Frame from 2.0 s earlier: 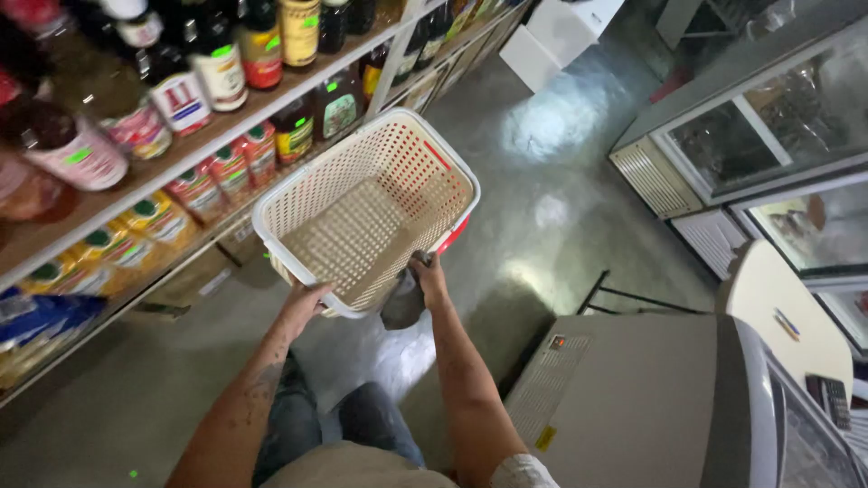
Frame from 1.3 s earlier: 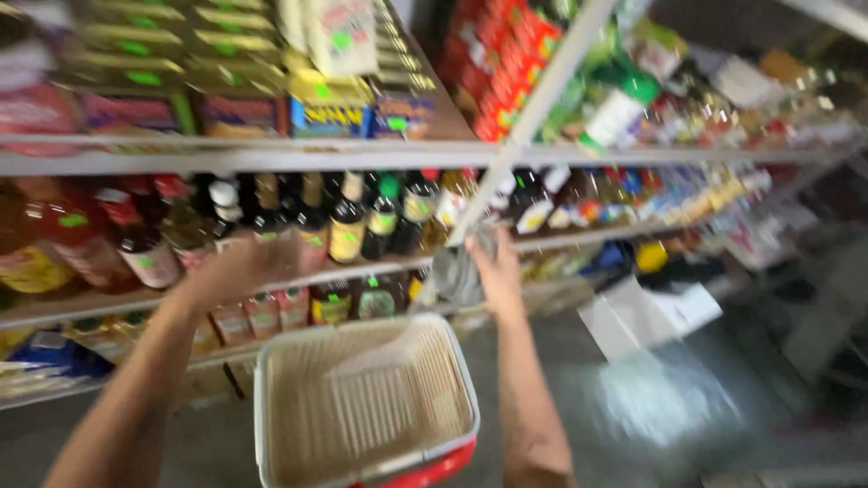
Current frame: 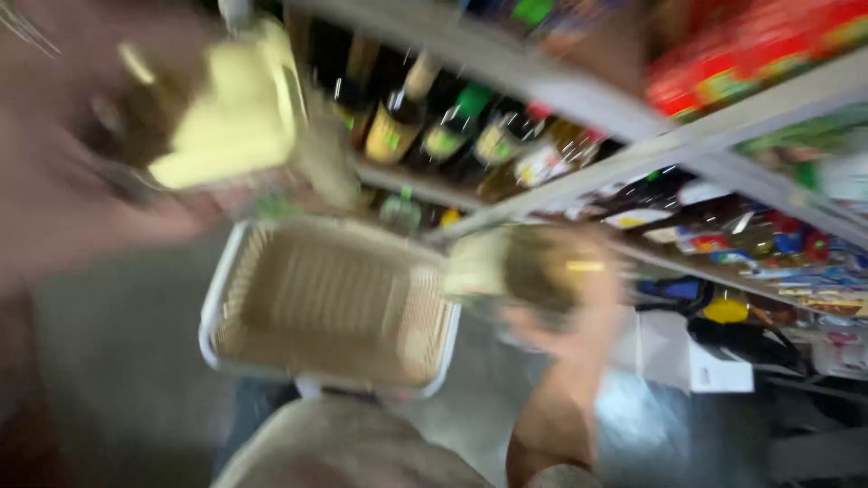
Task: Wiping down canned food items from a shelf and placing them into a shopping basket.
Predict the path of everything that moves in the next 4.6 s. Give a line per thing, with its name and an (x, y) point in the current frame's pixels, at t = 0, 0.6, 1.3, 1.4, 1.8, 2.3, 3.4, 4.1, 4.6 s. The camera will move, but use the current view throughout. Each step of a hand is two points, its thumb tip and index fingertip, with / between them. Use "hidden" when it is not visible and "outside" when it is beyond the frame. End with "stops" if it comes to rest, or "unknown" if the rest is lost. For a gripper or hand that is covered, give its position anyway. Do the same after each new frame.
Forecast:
gray cleaning cloth: (522, 329) (327, 333) (340, 306) (358, 296) (448, 296) (437, 272) stops
small gold-topped can: (224, 115) (267, 303) (263, 291) stops
small cream-labeled can: (509, 264) (326, 306) (328, 293) (329, 291) (330, 283) stops
dark-labeled rectangular meat can: hidden hidden hidden hidden hidden hidden outside (357, 264) (293, 320)
blue rectangular meat can: (545, 8) (545, 8) (545, 8) (545, 8) (545, 8) (545, 8) (674, 21) (401, 298) (340, 337)
left hand: (213, 197)/(229, 117) (290, 321)/(287, 286) (342, 309)/(335, 299) (367, 303)/(362, 291) (445, 285)/(444, 259) (498, 214)/(500, 208) outside (353, 288)/(357, 245) (305, 315)/(308, 307)
right hand: (572, 266)/(565, 232) (324, 305)/(333, 298) (343, 277)/(355, 278) (370, 277)/(377, 275) (473, 281)/(504, 278) (500, 214)/(513, 190) (637, 46)/(717, 65) (396, 313)/(425, 295) (340, 344)/(348, 334)

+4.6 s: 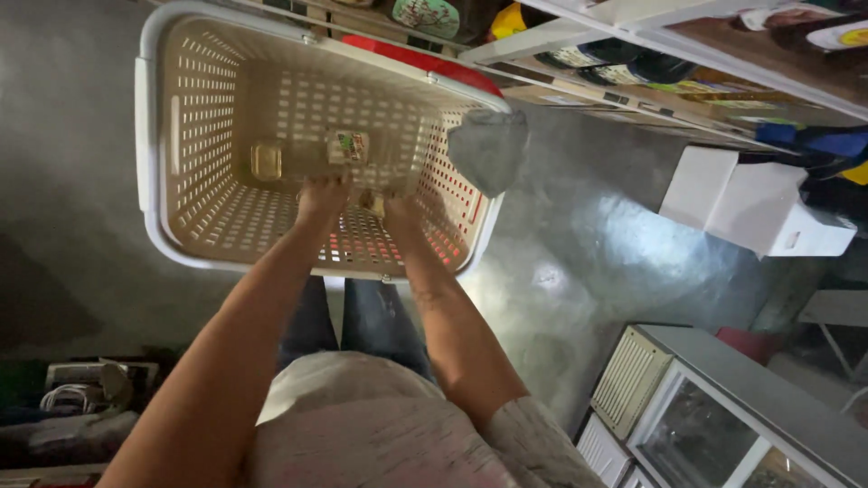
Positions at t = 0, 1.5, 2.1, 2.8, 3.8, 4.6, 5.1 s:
dark-labeled rectangular meat can: (323, 194) hidden hidden (323, 141) stops
blue rectangular meat can: (380, 203) hidden (413, 123) stops
gold-lidded rectangular meat can: hidden hidden hidden (381, 60) (353, 156) hidden hidden
blue and orange meat can: hidden hidden hidden (464, 169) (379, 169) hidden hidden

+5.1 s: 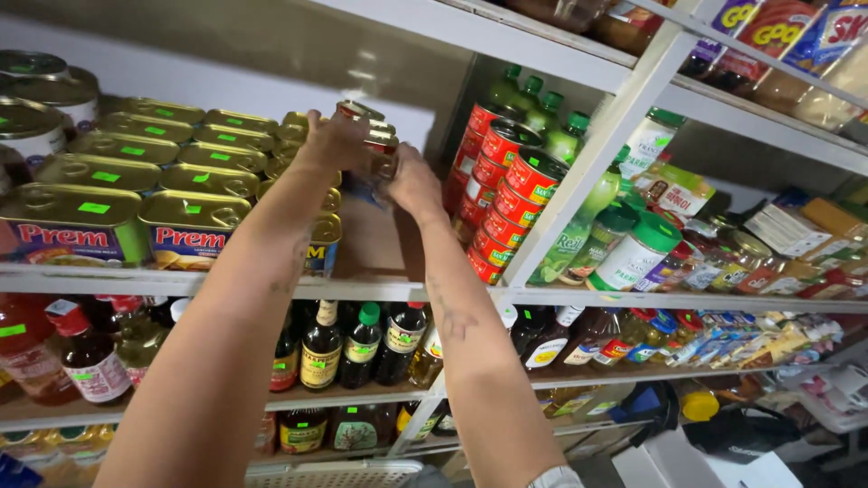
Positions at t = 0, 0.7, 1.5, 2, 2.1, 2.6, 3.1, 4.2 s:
gold-lidded rectangular meat can: (350, 146) (372, 152) (313, 443) outside outside hidden hidden hidden
blue and orange meat can: (384, 165) (414, 167) outside outside outside hidden hidden hidden
left hand: (354, 143)/(355, 140) (381, 149)/(370, 131) (359, 447)/(330, 410) outside outside outside/(324, 435) (352, 143)/(349, 126) (365, 107)/(352, 110)
right hand: (389, 183)/(397, 152) (401, 180)/(442, 166) outside/(403, 451) outside outside (329, 455)/(326, 426) (381, 132)/(384, 125) (379, 141)/(407, 135)

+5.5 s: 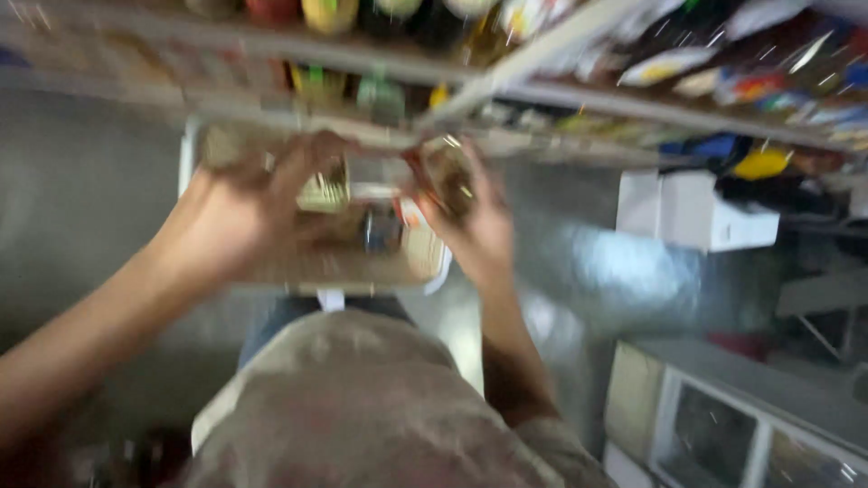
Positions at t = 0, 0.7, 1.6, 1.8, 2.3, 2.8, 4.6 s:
gray cleaning cloth: (444, 193) (444, 193) outside outside outside outside outside
red rectangular can with gold lid: (319, 183) (291, 225) hidden hidden hidden hidden hidden
red rectangular meat can: (441, 176) (332, 229) (377, 217) stops
left hand: (342, 204)/(341, 140) (306, 242)/(312, 229) outside outside outside outside outside
right hand: (420, 206)/(460, 146) (340, 240)/(342, 219) outside/(729, 30) outside outside outside outside

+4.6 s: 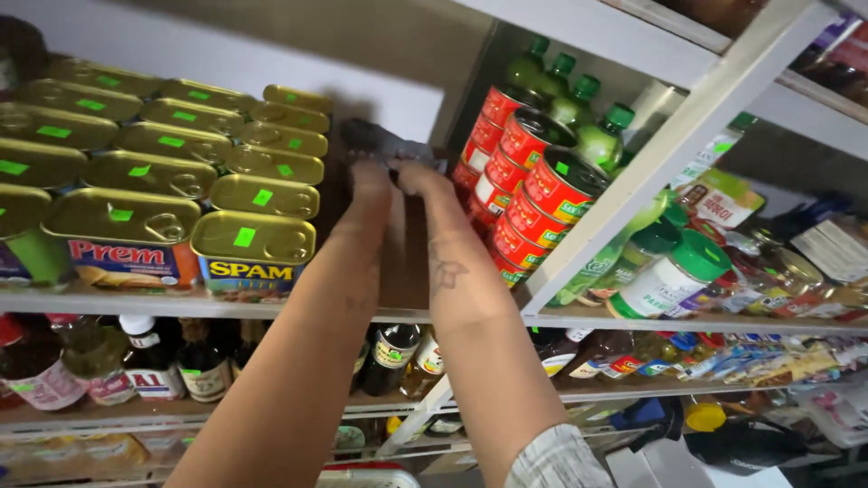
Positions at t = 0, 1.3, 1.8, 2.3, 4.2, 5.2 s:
gray cleaning cloth: (384, 142) (407, 187) (382, 167) (411, 186) (418, 393) outside
left hand: (376, 166)/(374, 163) (405, 203)/(395, 202) (390, 203)/(385, 197) (411, 219)/(410, 218) (405, 363)/(403, 344) outside
right hand: (395, 188)/(400, 185) (453, 224)/(418, 213) (399, 194)/(406, 189) (426, 235)/(430, 228) (418, 397)/(439, 370) outside

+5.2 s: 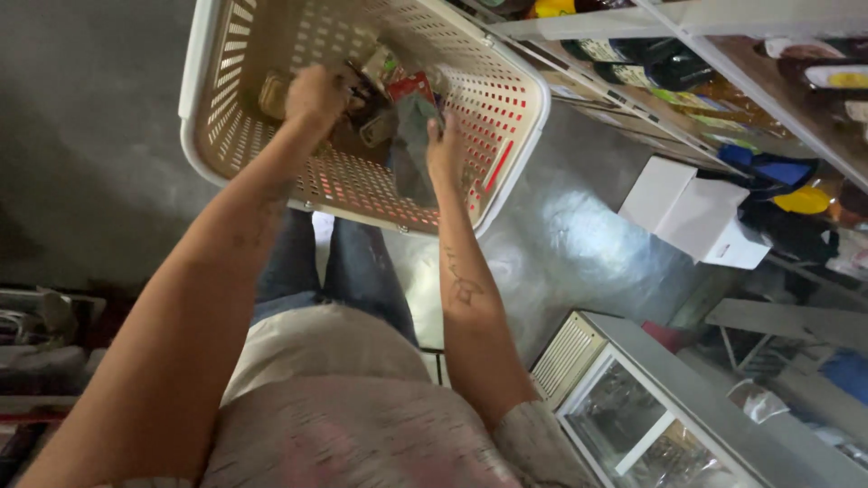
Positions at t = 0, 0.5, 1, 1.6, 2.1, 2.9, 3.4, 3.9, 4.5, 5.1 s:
gray cleaning cloth: (414, 149) (329, 138) (394, 109) (792, 129) (673, 40) outside (854, 47) (580, 110) (741, 115) (624, 153)
red rectangular can with gold lid: (332, 98) (286, 109) (367, 111) (517, 64) (564, 77) (622, 42) outside (567, 67) (627, 74) (635, 92)
left hand: (336, 91)/(338, 89) (299, 126)/(290, 127) (354, 147)/(370, 62) (531, 13)/outside (579, 145)/(579, 61) (729, 47)/outside outside (553, 95)/(596, 45) (652, 114)/outside (843, 120)/outside
right hand: (429, 122)/(440, 111) (324, 112)/(342, 112) (385, 93)/(404, 105) (773, 159)/outside (662, 41)/outside (752, 32)/(759, 19) (711, 136)/outside (671, 3)/outside outside/(833, 20) (678, 120)/(753, 69)

